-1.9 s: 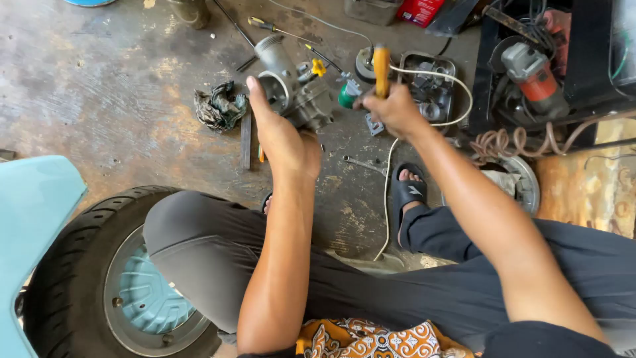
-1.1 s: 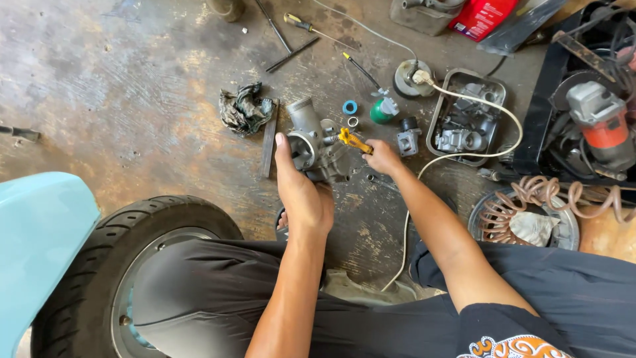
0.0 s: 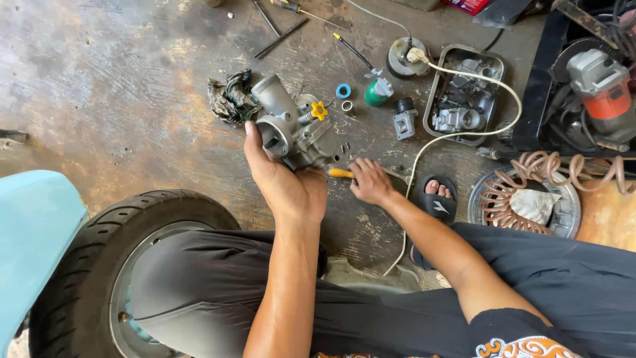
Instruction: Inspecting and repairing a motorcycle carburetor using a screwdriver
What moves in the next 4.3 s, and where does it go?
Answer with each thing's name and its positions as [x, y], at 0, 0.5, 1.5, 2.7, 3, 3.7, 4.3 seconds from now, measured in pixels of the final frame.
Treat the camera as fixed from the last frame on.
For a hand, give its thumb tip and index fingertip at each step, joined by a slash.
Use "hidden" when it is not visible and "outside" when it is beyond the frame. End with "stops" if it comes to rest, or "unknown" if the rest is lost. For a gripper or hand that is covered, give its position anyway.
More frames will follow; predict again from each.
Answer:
silver motorcycle carburetor: [296, 129] [296, 133] [309, 134] [378, 100] [415, 106] [457, 107] [469, 123]
orange-handled screwdriver: [350, 175] [363, 199] stops
steel combination wrench: [396, 175] [391, 171] [406, 134] outside outside outside outside
left hand: [242, 127]/[278, 112] [247, 128]/[279, 113] [261, 125]/[289, 110] [408, 176]/[373, 32] [480, 171]/[378, 51] [490, 160]/[405, 78] [389, 102]/[384, 66]
right hand: [353, 178]/[352, 168] [371, 168]/[375, 155] [397, 151]/[398, 144] [599, 90]/[549, 73] [587, 92]/[540, 79] [481, 169]/[490, 94] [529, 106]/[501, 53]

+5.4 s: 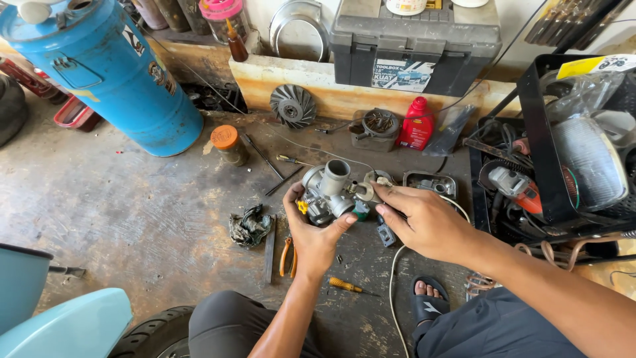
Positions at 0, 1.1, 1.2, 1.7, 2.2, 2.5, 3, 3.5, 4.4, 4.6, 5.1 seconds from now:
silver motorcycle carburetor: [328, 193] [334, 204] [335, 204] [333, 206] [326, 202] [328, 204] [328, 205] [337, 206] [331, 200] [332, 202] [333, 207]
steel combination wrench: [392, 201] [379, 210] [379, 211] [388, 205] [395, 206] [395, 231] [389, 239] [401, 205] [393, 243] [383, 251] [378, 257]
left hand: [355, 219]/[301, 186] [364, 216]/[313, 189] [363, 215]/[313, 188] [364, 221]/[322, 196] [361, 212]/[302, 186] [364, 219]/[307, 182] [367, 222]/[309, 185] [369, 229]/[322, 177] [361, 221]/[308, 181] [360, 222]/[308, 187] [361, 222]/[311, 191]
right hand: [382, 209]/[371, 191] [357, 204]/[360, 193] [357, 206]/[361, 191] [371, 207]/[367, 190] [388, 211]/[369, 174] [376, 217]/[362, 186] [371, 219]/[362, 191] [388, 207]/[365, 191] [377, 218]/[370, 194] [370, 221]/[367, 196] [366, 224]/[363, 196]

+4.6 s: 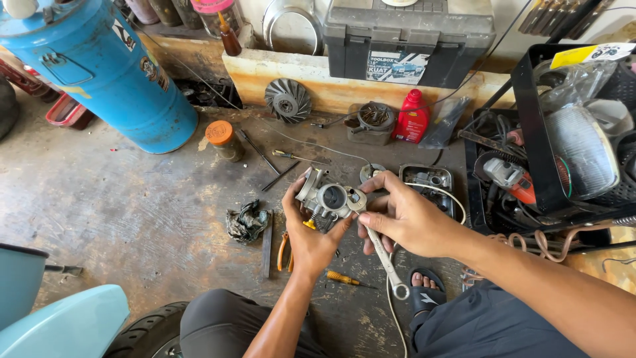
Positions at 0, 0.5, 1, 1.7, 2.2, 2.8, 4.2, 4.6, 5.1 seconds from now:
steel combination wrench: [379, 247] [373, 252] [396, 202] [380, 241] [390, 209] [383, 235] [387, 240] [396, 207] [389, 239]
right hand: [365, 217]/[362, 192] [361, 220]/[358, 191] [379, 201]/[355, 186] [363, 217]/[355, 193] [371, 206]/[353, 191] [365, 218]/[353, 196] [367, 219]/[354, 196] [376, 205]/[355, 191] [368, 217]/[353, 193]

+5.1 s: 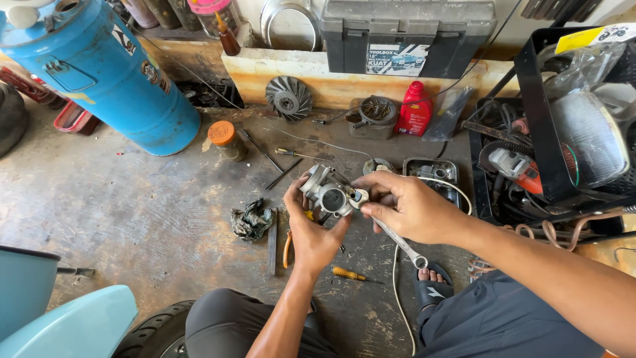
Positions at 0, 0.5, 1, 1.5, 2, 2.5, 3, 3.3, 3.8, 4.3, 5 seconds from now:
steel combination wrench: [390, 231] [393, 198] [393, 227] [392, 222] [394, 227] [391, 222] [392, 229] [380, 238] [395, 199] [383, 235] [381, 231]
right hand: [368, 209]/[353, 186] [372, 199]/[354, 183] [370, 206]/[365, 186] [369, 204]/[362, 186] [374, 203]/[367, 184] [368, 202]/[360, 184] [372, 206]/[364, 188] [367, 207]/[363, 187] [375, 195]/[359, 181] [366, 206]/[361, 182] [364, 205]/[357, 186]

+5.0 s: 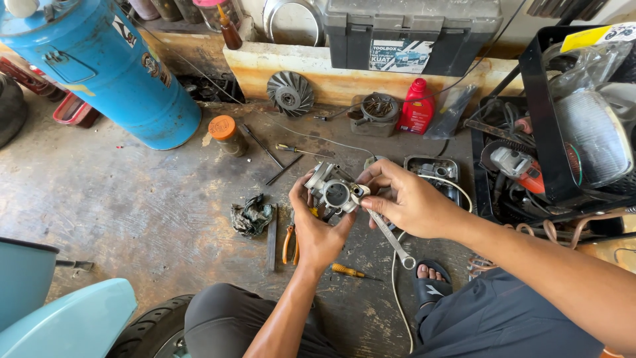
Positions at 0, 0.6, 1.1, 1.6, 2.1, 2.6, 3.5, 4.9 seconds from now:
steel combination wrench: [384, 228] [397, 204] [395, 223] [400, 211] [388, 227] [397, 200] [398, 191] [401, 214]
right hand: [367, 201]/[360, 182] [379, 197]/[371, 181] [369, 201]/[363, 185] [380, 195]/[369, 183] [370, 201]/[364, 183] [378, 195]/[362, 181] stops

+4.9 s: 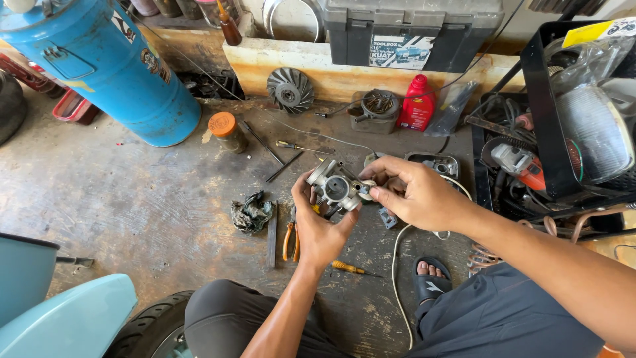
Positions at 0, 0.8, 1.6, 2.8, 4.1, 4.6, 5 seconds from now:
steel combination wrench: [402, 211] [400, 186] [408, 186] [392, 224] [391, 226] [399, 184] [395, 220]

